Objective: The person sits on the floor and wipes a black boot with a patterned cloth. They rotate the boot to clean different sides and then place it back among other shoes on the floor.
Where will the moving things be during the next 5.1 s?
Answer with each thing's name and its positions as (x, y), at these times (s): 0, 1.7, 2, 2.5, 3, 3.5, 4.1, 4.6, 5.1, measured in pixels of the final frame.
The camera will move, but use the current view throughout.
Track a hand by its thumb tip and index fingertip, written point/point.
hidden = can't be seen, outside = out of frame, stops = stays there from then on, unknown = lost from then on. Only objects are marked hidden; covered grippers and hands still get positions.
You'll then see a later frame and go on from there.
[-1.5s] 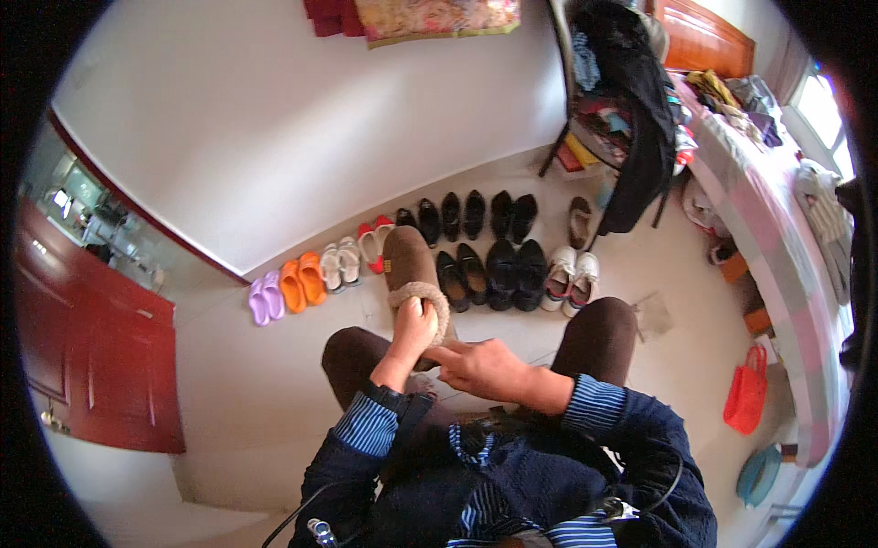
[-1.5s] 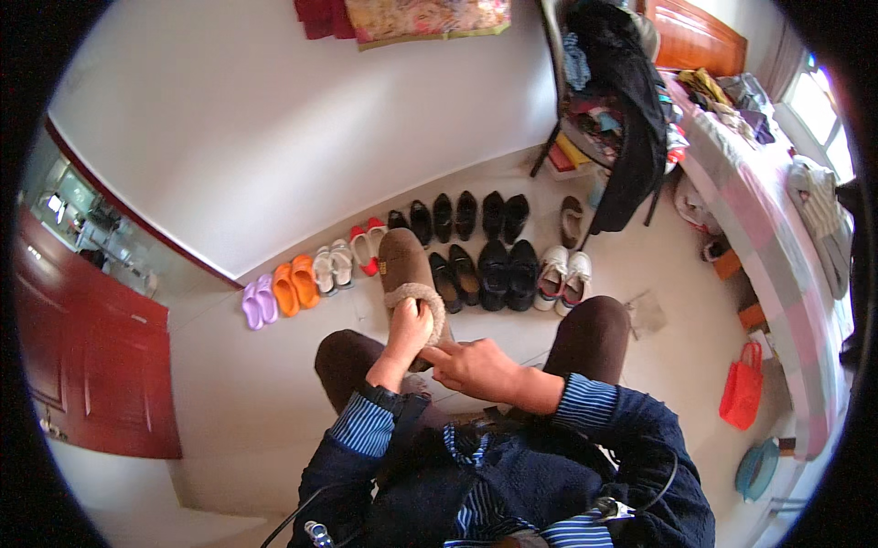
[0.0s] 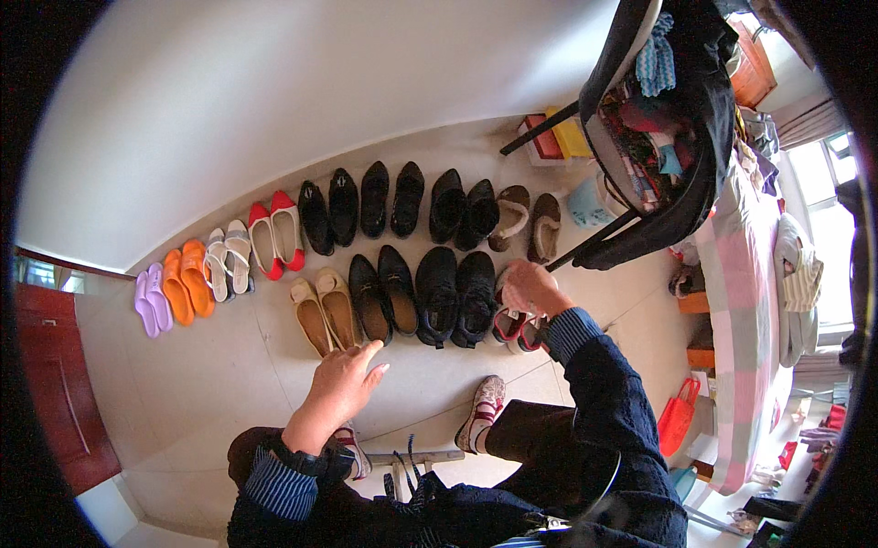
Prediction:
black leather ankle boot: hidden (422, 256) (314, 286) (340, 311) (416, 359) (413, 375) (418, 370) (401, 338) (398, 325)
pink and white zigzag cloth: hidden (470, 340) (373, 435) (508, 242) (504, 240) (485, 263) (480, 297) (488, 286) (531, 303)
left hand: (385, 369)/(377, 344) (353, 314)/(371, 296) (290, 313)/(291, 281) (332, 353)/(330, 316) (359, 345)/(371, 344) (340, 332)/(353, 353) (341, 323)/(354, 350) (324, 320)/(340, 338) (323, 309)/(337, 328)
right hand: (517, 281)/(514, 287) (480, 295)/(485, 287) (386, 416)/(376, 407) (534, 235)/(526, 212) (497, 277)/(515, 236) (499, 296)/(487, 267) (515, 269)/(507, 235) (543, 274)/(537, 264) (571, 263)/(561, 257)

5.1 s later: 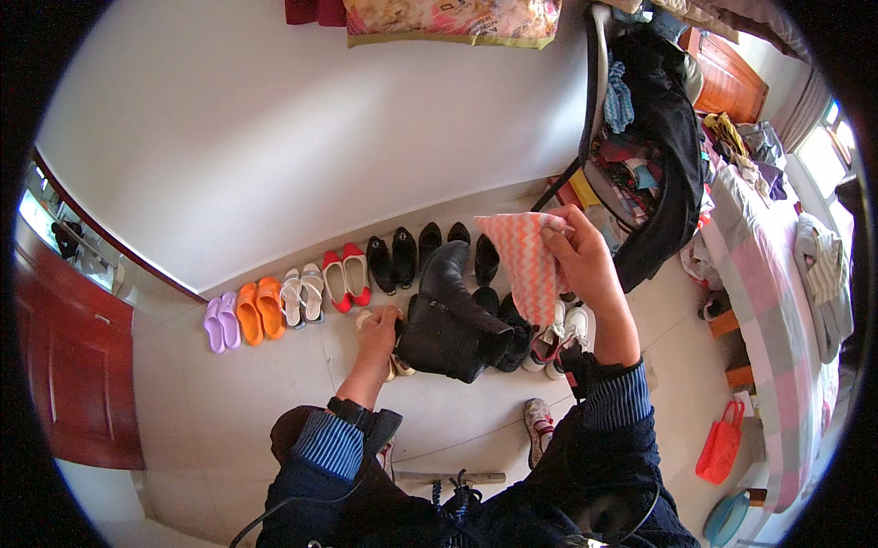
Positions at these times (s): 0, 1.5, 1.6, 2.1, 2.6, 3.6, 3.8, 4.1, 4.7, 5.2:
pink and white zigzag cloth: (527, 258) (465, 270) (462, 271) (475, 270) (509, 274) (441, 292) (438, 289) (461, 264) (510, 254) (544, 247)
right hand: (545, 227)/(541, 228) (505, 257)/(504, 257) (507, 254)/(501, 262) (503, 255)/(509, 257) (543, 224)/(544, 227) (468, 312)/(466, 282) (445, 329)/(457, 279) (469, 283)/(482, 259) (518, 246)/(497, 246) (538, 238)/(517, 246)

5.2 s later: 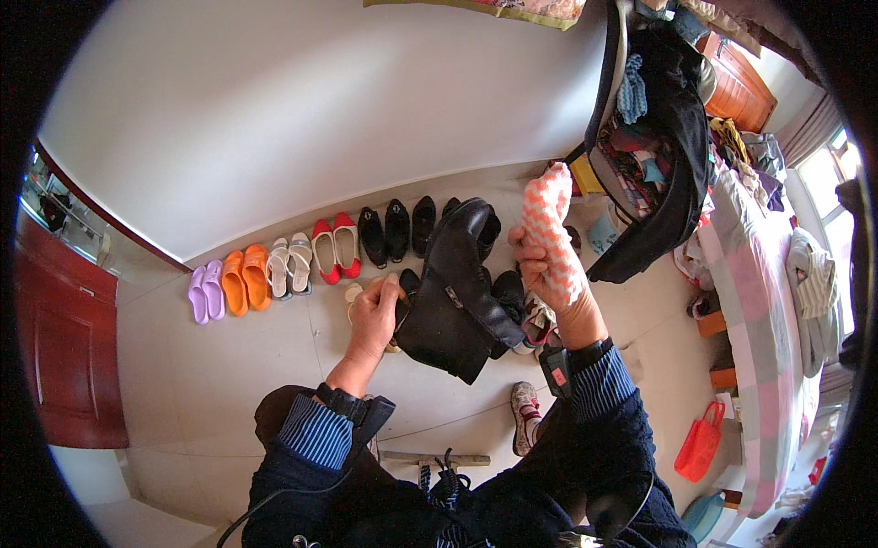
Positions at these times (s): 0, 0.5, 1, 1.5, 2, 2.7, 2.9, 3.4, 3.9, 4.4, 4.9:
black leather ankle boot: (456, 297) (454, 297) (451, 307) (451, 296) (438, 307) (447, 314) (446, 334) (468, 320) (470, 330) (446, 296) (444, 305)
pink and white zigzag cloth: (551, 230) (529, 233) (472, 247) (520, 187) (448, 251) (465, 257) (451, 261) (423, 282) (420, 285) (515, 223) (461, 246)
left hand: (392, 276)/(399, 297) (393, 275)/(400, 298) (390, 275)/(397, 297) (389, 277)/(397, 298) (382, 270)/(394, 293) (396, 280)/(403, 297) (414, 292)/(409, 295) (415, 290)/(404, 286) (410, 291)/(404, 272) (391, 276)/(397, 295) (393, 280)/(398, 300)
right hand: (546, 221)/(523, 227) (540, 219)/(533, 217) (503, 242)/(501, 226) (522, 235)/(525, 211) (522, 232)/(522, 239) (497, 244)/(508, 236) (448, 321)/(435, 288) (508, 274)/(503, 259) (478, 297)/(460, 268) (553, 214)/(547, 202) (472, 289)/(461, 261)

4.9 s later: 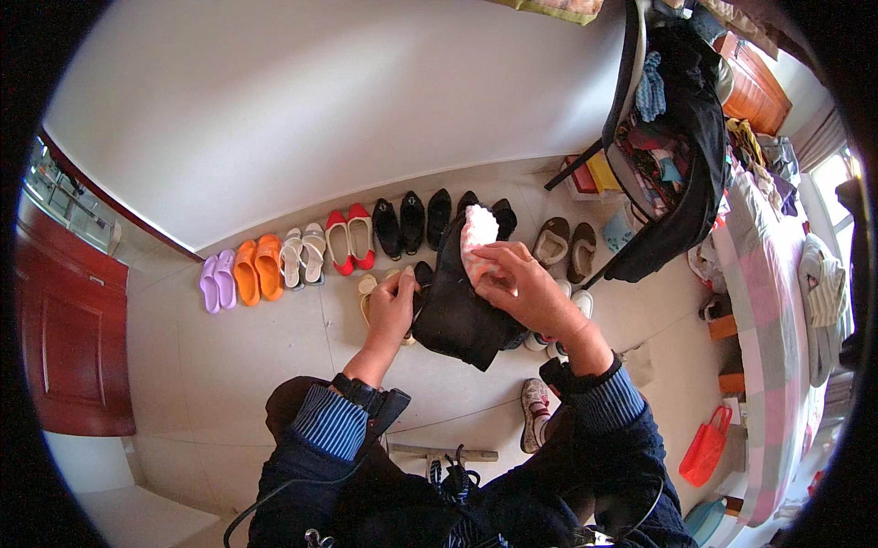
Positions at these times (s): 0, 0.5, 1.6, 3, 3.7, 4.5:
black leather ankle boot: (460, 299) (476, 312) (463, 292) (440, 328) (433, 321) (437, 317)
pink and white zigzag cloth: (479, 240) (525, 225) (532, 196) (450, 275) (439, 281) (454, 299)
left hand: (409, 272)/(413, 293) (417, 276)/(422, 300) (398, 265)/(427, 278) (389, 251)/(408, 276) (386, 252)/(404, 276) (393, 255)/(408, 280)
right hand: (489, 284)/(478, 255) (520, 246)/(523, 227) (537, 213)/(542, 192) (451, 331)/(437, 297) (463, 319)/(450, 287) (463, 306)/(469, 288)

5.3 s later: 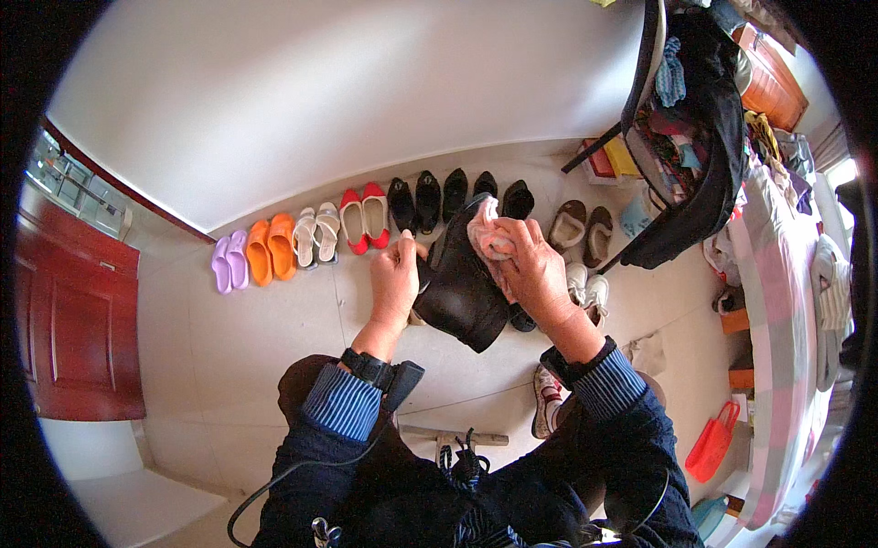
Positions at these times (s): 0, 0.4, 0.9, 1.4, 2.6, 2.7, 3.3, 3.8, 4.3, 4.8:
black leather ankle boot: (461, 282) (465, 288) (470, 287) (452, 268) (437, 223) (437, 224) (445, 226) (439, 221) (438, 220) (435, 229)
pink and white zigzag cloth: (491, 240) (499, 231) (555, 190) (552, 195) (500, 210) (500, 212) (498, 188) (528, 185) (524, 191) (472, 225)
left hand: (405, 230)/(420, 256) (404, 230)/(418, 258) (402, 232)/(420, 259) (398, 247)/(419, 245) (400, 244)/(420, 229) (399, 244)/(419, 229) (424, 249)/(446, 241) (418, 252)/(440, 249) stops
right hand: (489, 263)/(487, 240) (506, 257)/(497, 236) (553, 213)/(561, 196) (554, 210)/(555, 182) (505, 214)/(503, 201) (501, 217)/(498, 207) (508, 224)/(507, 194) (528, 214)/(532, 195) (525, 221)/(527, 199) (489, 242)/(489, 221)

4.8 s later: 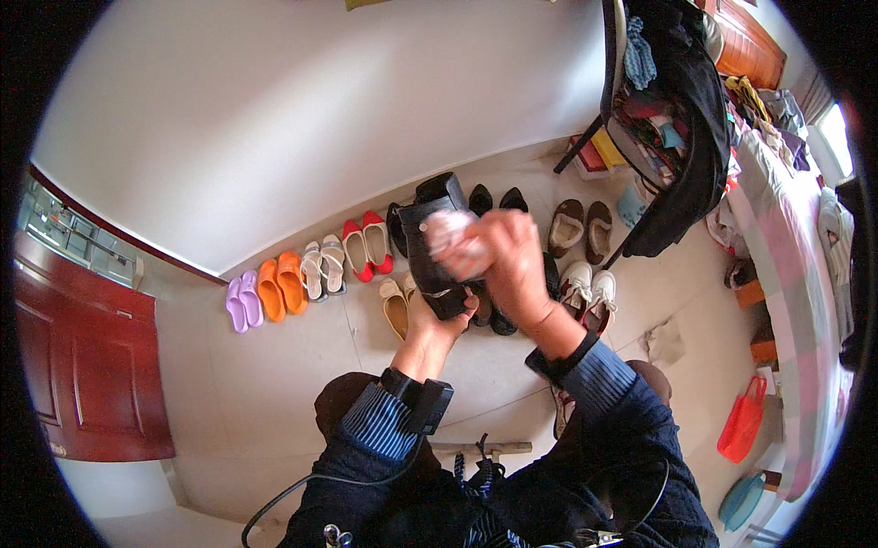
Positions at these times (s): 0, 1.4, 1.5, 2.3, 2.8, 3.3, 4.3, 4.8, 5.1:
black leather ankle boot: (428, 249) (446, 239) (440, 239) (442, 241) (427, 236) (422, 236) (445, 252) (487, 306) (494, 329)
pink and white zigzag cloth: (454, 242) (536, 195) (511, 203) (511, 204) (501, 210) (515, 201) (544, 191) (526, 204) (516, 229)
left hand: (421, 274)/(441, 267) (405, 262)/(433, 255) (406, 263)/(434, 256) (395, 257)/(430, 251) (391, 259)/(422, 251) (392, 263)/(424, 253) (389, 261)/(423, 252) (404, 265)/(436, 287) (421, 276)/(440, 311)
right hand: (474, 256)/(469, 236) (543, 224)/(544, 202) (530, 234)/(528, 210) (528, 236)/(530, 221) (521, 240)/(520, 224) (515, 239)/(516, 218) (554, 227)/(558, 206) (535, 229)/(539, 214) (531, 253)/(527, 236)

